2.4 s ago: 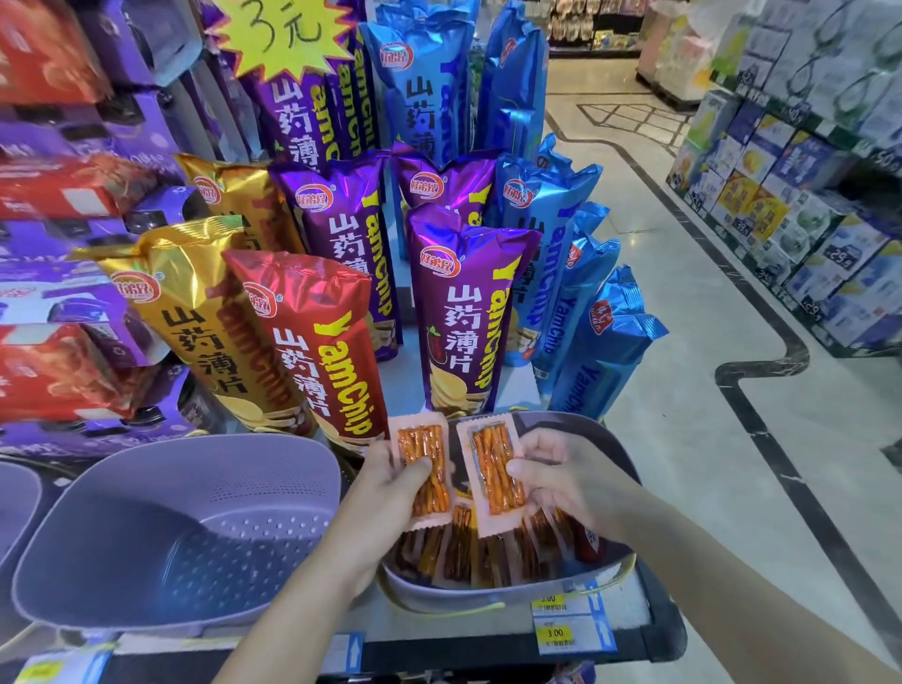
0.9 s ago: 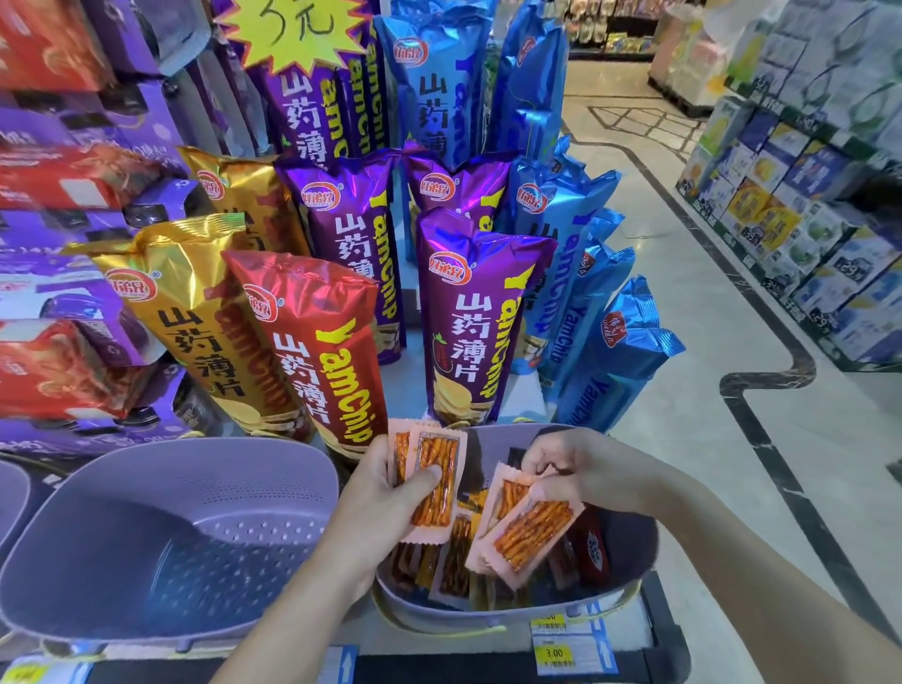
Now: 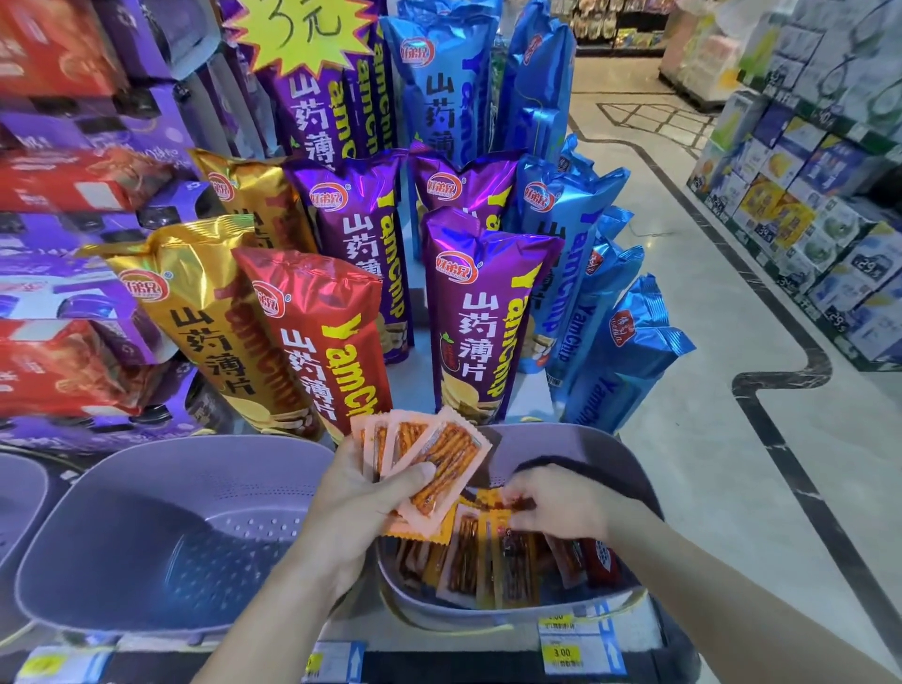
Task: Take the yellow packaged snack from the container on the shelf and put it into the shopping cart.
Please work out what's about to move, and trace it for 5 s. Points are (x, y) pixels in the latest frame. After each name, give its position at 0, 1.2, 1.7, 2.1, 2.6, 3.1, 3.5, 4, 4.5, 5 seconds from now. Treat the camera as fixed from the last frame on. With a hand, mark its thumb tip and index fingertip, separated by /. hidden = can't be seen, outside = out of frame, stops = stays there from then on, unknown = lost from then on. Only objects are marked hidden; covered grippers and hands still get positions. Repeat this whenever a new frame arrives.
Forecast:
bunch of pink-edged snack packets: (427, 470) (383, 530) outside outside hidden outside outside outside outside outside
bunch of yellow snack packets: (505, 543) (509, 521) outside outside outside outside outside outside outside outside
left hand: (434, 473)/(407, 433) (390, 539)/(354, 495) unknown
right hand: (507, 521)/(507, 514) (509, 479)/(497, 450) (216, 673)/(221, 617) outside outside outside outside outside outside outside

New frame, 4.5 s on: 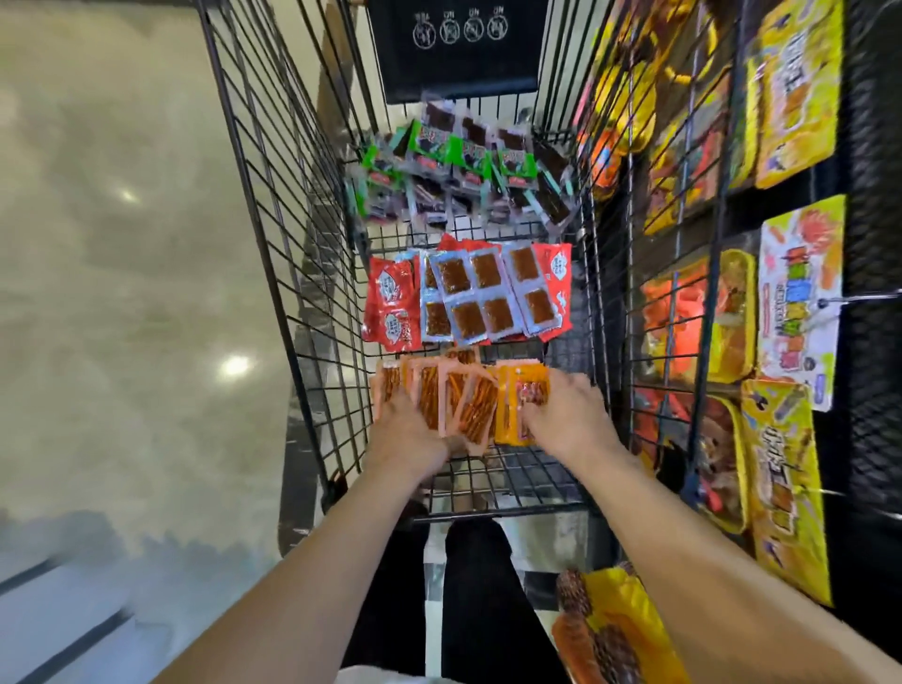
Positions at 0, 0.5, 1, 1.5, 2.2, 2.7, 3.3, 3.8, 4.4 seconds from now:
bunch of pink-edged snack packets: (451, 402) (442, 436) (442, 436) hidden hidden hidden hidden hidden hidden
bunch of yellow snack packets: (523, 403) (528, 430) (528, 430) hidden hidden hidden hidden hidden hidden
left hand: (475, 438)/(412, 390) (375, 546)/(334, 473) outside unknown
right hand: (527, 402)/(540, 390) (598, 580)/(635, 505) unknown

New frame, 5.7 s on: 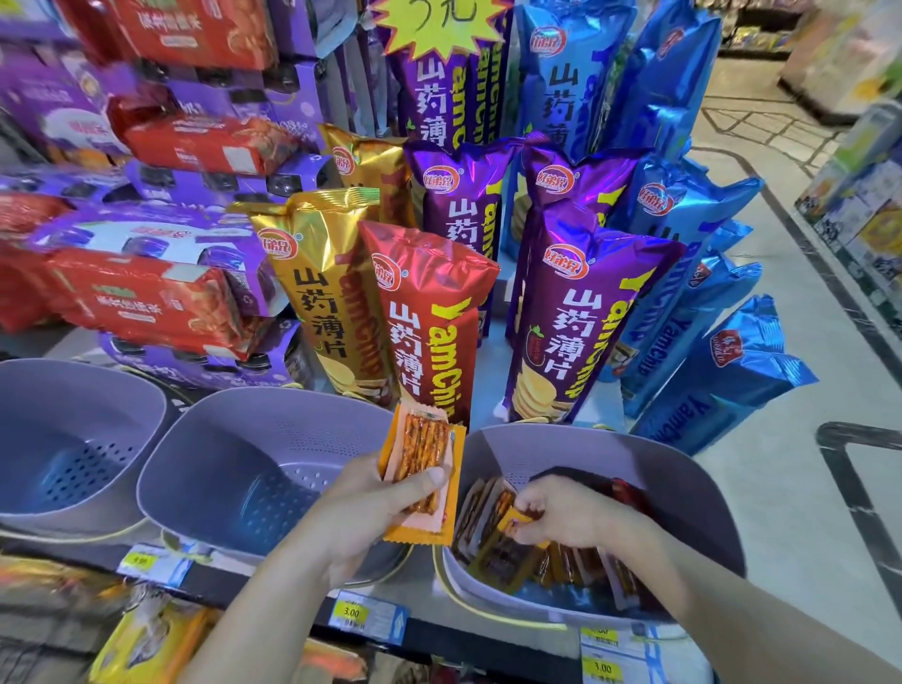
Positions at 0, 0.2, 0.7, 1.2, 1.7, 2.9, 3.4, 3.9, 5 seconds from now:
bunch of yellow and pink snack packets: (421, 472) (425, 474) (444, 478) (409, 470) (410, 470) outside outside outside outside
pair of pink-edged snack packets: (479, 519) (479, 519) (479, 519) (488, 538) (498, 535) (265, 625) outside outside outside
left hand: (445, 469)/(445, 460) (450, 471)/(451, 458) (463, 491)/(460, 463) (426, 476)/(424, 455) (427, 475)/(424, 452) outside outside outside outside
right hand: (515, 536)/(523, 534) (529, 499)/(525, 493) (478, 445)/(483, 436) (500, 528)/(503, 514) (496, 540)/(494, 509) (249, 619)/(241, 564) unknown

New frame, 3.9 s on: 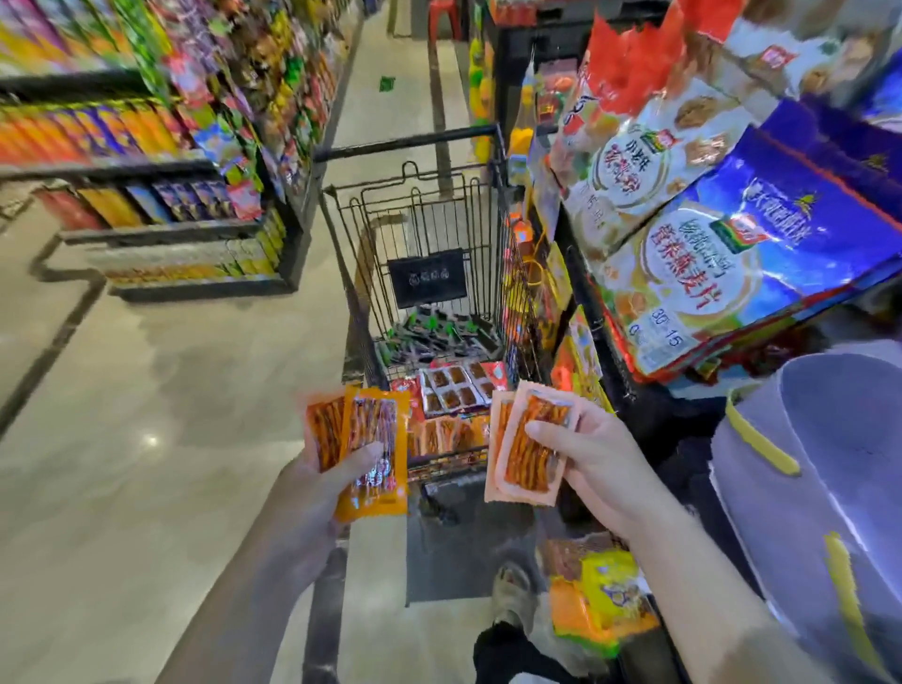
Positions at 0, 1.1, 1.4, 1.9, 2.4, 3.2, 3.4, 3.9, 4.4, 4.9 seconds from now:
bunch of yellow and pink snack packets: (361, 451) (466, 424) (479, 429) (479, 427) (479, 427) hidden hidden hidden hidden hidden
pair of pink-edged snack packets: (531, 443) (506, 423) (508, 429) (513, 420) (513, 420) hidden hidden hidden hidden hidden
left hand: (378, 443)/(365, 424) (483, 424)/(459, 425) (494, 431)/(469, 433) (475, 432)/(457, 430) (443, 408)/(428, 395) (557, 500)/(564, 446) (653, 645)/(671, 572) outside unknown
right hand: (527, 430)/(526, 398) (507, 421)/(500, 410) (511, 423)/(504, 418) (503, 420)/(511, 416) (526, 403)/(535, 380) (679, 674)/(761, 653) outside unknown

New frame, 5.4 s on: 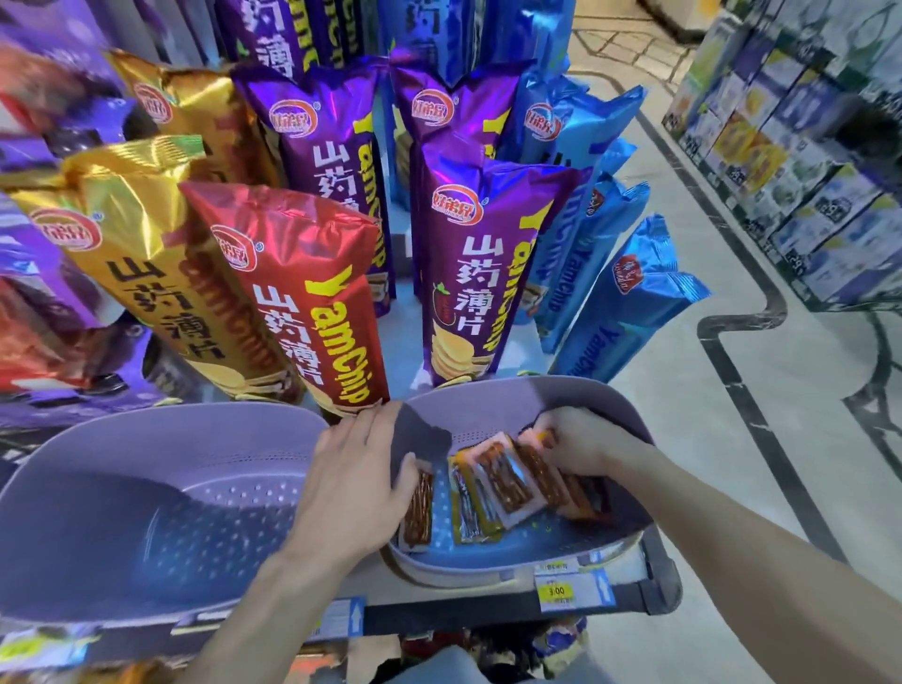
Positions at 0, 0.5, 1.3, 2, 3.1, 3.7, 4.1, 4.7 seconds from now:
stack of yellow and pink snack packets: (521, 475) (503, 455) (394, 461) (366, 458) (377, 447) (351, 455) (353, 457) (385, 473)
left hand: (407, 452)/(395, 405) (473, 428)/(444, 402) (392, 459)/(400, 443) (359, 431)/(365, 411) (407, 456)/(376, 407) (371, 459)/(347, 418) (374, 457)/(348, 417) (411, 482)/(381, 424)
right hand: (544, 448)/(539, 454) (513, 426)/(497, 410) (467, 438)/(466, 438) (495, 487)/(497, 472) (420, 407)/(408, 423) (482, 491)/(485, 483) (482, 484)/(472, 466) (401, 445)/(392, 416)

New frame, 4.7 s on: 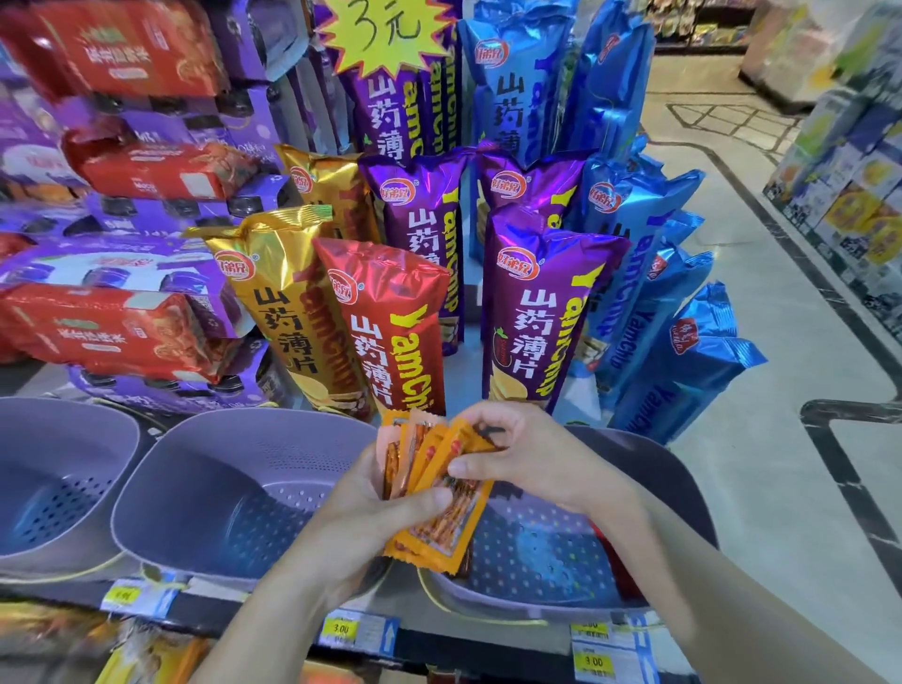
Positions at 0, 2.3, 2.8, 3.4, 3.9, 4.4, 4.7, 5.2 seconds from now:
stack of yellow and pink snack packets: (433, 489) hidden hidden hidden outside outside outside outside
single pink-edged snack packet: hidden (344, 590) outside outside outside outside outside outside
right hand: (450, 465)/(446, 437) (327, 516)/(306, 524) outside outside outside outside outside outside

